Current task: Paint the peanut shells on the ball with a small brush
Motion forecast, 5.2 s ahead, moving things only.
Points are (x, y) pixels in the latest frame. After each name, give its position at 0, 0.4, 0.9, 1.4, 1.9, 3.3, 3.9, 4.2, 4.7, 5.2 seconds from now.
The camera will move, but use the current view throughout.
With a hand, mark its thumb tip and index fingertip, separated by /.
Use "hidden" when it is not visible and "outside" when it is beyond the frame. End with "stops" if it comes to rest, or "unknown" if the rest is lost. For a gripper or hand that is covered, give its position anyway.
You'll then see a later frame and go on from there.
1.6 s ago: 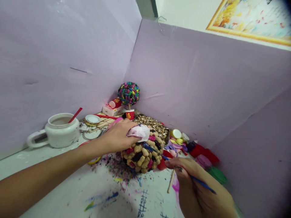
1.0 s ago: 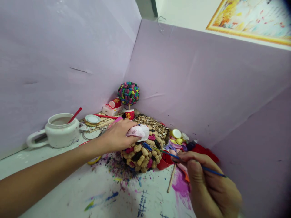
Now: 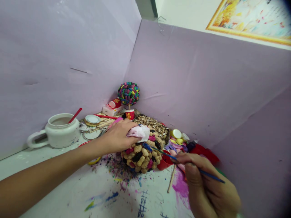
small blue paintbrush: (187, 165) (183, 170) (180, 170) (183, 177) (188, 164) (185, 167) (195, 169) (190, 167) (199, 168) (203, 154)
right hand: (185, 162)/(176, 162) (183, 169)/(172, 170) (178, 169)/(168, 169) (179, 172)/(168, 171) (188, 163)/(181, 161) (185, 164)/(175, 164) (193, 166)/(182, 164) (191, 166)/(181, 165) (198, 165)/(187, 165) (206, 151)/(200, 152)

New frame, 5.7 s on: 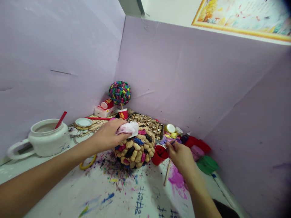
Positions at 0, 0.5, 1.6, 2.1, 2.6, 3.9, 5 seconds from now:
small blue paintbrush: (169, 146) (205, 150) (182, 151) (181, 149) (179, 150) (181, 147) (180, 148)
left hand: (130, 133)/(127, 131) (131, 133)/(128, 132) (131, 133)/(130, 132) (131, 133)/(129, 131) (132, 133)/(129, 131) (133, 133)/(131, 129) (132, 131)/(130, 126)
right hand: (167, 140)/(171, 152) (205, 150)/(195, 150) (185, 149)/(178, 152) (187, 148)/(179, 150) (183, 149)/(175, 150) (187, 146)/(179, 148) (185, 146)/(178, 147)

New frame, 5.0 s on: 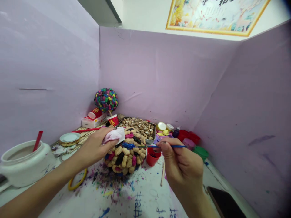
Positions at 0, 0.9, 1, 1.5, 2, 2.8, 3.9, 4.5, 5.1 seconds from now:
small blue paintbrush: (159, 147) (159, 148) (159, 148) (159, 148) (162, 149) (169, 150) (159, 150) (158, 152) (152, 156)
right hand: (163, 144)/(157, 146) (164, 145)/(158, 146) (163, 145)/(156, 147) (161, 146)/(155, 148) (163, 147)/(159, 148) (164, 149)/(160, 148) (158, 148)/(153, 149) (157, 151)/(154, 150) (150, 153)/(145, 154)

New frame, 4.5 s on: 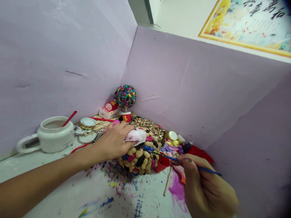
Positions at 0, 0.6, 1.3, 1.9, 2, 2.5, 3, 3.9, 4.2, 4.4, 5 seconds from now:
small blue paintbrush: (186, 163) (181, 165) (179, 168) (179, 168) (183, 169) (197, 164) (193, 162) (190, 165) (188, 165) (187, 164) (184, 169)
crumpled paint-stained white tissue: (136, 136) (136, 136) (137, 136) (136, 136) (136, 136) (139, 140) (140, 144) (141, 144) (141, 145) (141, 145) (139, 139)
left hand: (135, 140)/(134, 134) (136, 140)/(134, 135) (135, 140)/(134, 135) (136, 141)/(134, 135) (135, 140)/(134, 135) (137, 145)/(137, 137) (137, 149)/(138, 140) (137, 148)/(138, 139) (137, 149)/(139, 138) (137, 149)/(138, 140) (136, 144)/(137, 137)
right hand: (186, 162)/(179, 160) (179, 161)/(171, 161) (178, 165)/(168, 163) (178, 165)/(168, 163) (180, 165)/(171, 161) (193, 157)/(190, 157) (189, 158)/(188, 157) (188, 162)/(179, 160) (187, 162)/(179, 161) (187, 161)/(179, 161) (182, 166)/(173, 166)

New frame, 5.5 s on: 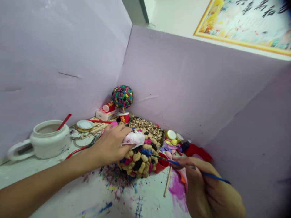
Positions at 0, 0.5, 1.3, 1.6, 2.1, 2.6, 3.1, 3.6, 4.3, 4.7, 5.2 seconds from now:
partly painted peanut shell ball: (137, 156) (138, 152) (136, 147) (134, 143) (130, 140) (128, 140) (127, 141) (131, 150) (129, 148) stops
small blue paintbrush: (188, 167) (188, 158) (194, 146) (187, 170) (179, 168) (177, 167) (178, 168) (180, 177) (155, 152) (156, 152) (184, 144)
crumpled paint-stained white tissue: (135, 139) (131, 136) (126, 131) (127, 127) (128, 125) (128, 124) (126, 124) (120, 130) (113, 129) stops
left hand: (133, 143)/(132, 139) (131, 138)/(131, 137) (127, 131)/(127, 130) (126, 129)/(125, 132) (124, 126)/(123, 129) (123, 125)/(123, 128) (122, 125)/(123, 128) (122, 135)/(125, 127) (117, 134)/(120, 126) (116, 133)/(119, 127) (118, 132)/(119, 131)
right hand: (187, 166)/(178, 164) (195, 156)/(185, 155) (191, 154)/(187, 144) (173, 179)/(181, 168) (168, 177)/(174, 165) (167, 175)/(172, 163) (169, 176)/(173, 164) (167, 188)/(177, 174) (134, 171)/(153, 150) (135, 168)/(153, 149) (173, 156)/(178, 144)

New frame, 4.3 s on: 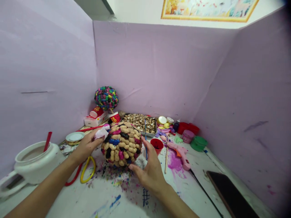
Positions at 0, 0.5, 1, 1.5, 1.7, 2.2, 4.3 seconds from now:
small blue paintbrush: (146, 140) (146, 140) (166, 126) (164, 141) (162, 140) (177, 137) (176, 136)
crumpled paint-stained white tissue: (102, 132) (102, 130) (103, 130) (104, 131) (104, 132) (105, 134) (112, 121)
left hand: (106, 136)/(109, 127) (106, 135)/(109, 129) (107, 133)/(109, 132) (108, 135)/(109, 135) (108, 135)/(109, 135) (108, 137)/(108, 138) (118, 124)/(116, 128)
right hand: (131, 163)/(143, 139) (131, 160)/(143, 139) (159, 139)/(162, 127) (164, 133)/(165, 143) (157, 136)/(162, 147) (178, 130)/(176, 136) (178, 132)/(171, 136)

